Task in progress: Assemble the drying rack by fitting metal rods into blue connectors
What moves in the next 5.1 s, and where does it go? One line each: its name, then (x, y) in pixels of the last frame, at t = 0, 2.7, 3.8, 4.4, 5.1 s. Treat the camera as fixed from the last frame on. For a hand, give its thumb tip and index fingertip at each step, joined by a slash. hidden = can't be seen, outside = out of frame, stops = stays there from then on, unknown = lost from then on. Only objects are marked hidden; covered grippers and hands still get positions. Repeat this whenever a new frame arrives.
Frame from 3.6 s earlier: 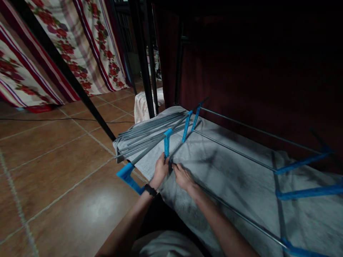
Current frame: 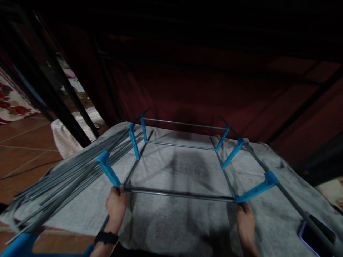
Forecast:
metal rod: hidden hidden (181, 202) (172, 187) (182, 178)
right hand: (239, 205)/(238, 200) (172, 212)/(167, 211) (220, 183)/(217, 184) (237, 190)/(237, 189) (263, 188)/(266, 177)

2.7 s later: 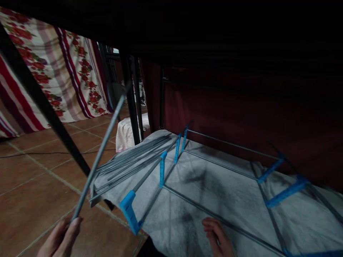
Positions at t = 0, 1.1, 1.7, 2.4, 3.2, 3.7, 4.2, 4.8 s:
metal rod: hidden (223, 222) (212, 202) (225, 196) (227, 196) (229, 195) (227, 194) (224, 193)
drying rack frame with blue connectors: (217, 175) (217, 175) (217, 175) (220, 174) (224, 174) stops
right hand: (209, 229)/(203, 226) (277, 218)/(270, 218) (302, 237)/(301, 235) outside outside stops

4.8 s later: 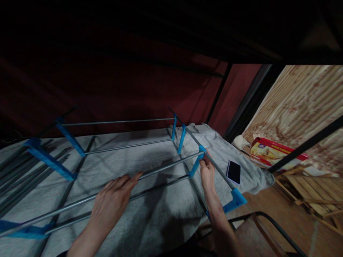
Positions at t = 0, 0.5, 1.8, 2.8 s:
drying rack frame with blue connectors: (134, 160) (133, 159) (114, 178) (111, 173)
left hand: (127, 186)/(140, 174) (127, 182)/(140, 172) (114, 194)/(125, 171) outside
right hand: (201, 158)/(201, 150) (202, 159)/(199, 152) (168, 187)/(167, 174) outside

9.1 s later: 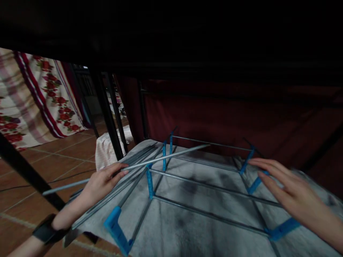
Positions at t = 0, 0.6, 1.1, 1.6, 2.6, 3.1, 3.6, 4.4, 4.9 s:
metal rod: (134, 166) (203, 163) (206, 154) (207, 155) (207, 155) (208, 155) (210, 157) (204, 151) (202, 154)
drying rack frame with blue connectors: (206, 178) (206, 178) (206, 178) (202, 175) (201, 175) (200, 174) (202, 172) (205, 169) (210, 169)
left hand: (128, 174)/(129, 170) (167, 158)/(168, 160) (155, 136)/(156, 142) (168, 136)/(170, 147) stops
right hand: (251, 177)/(238, 161) (228, 170)/(220, 164) (207, 156)/(203, 154) (199, 156)/(195, 154) (199, 156)/(195, 153) (197, 155)/(194, 154) (196, 155)/(192, 154) (240, 162)/(228, 155) (263, 153)/(258, 157)

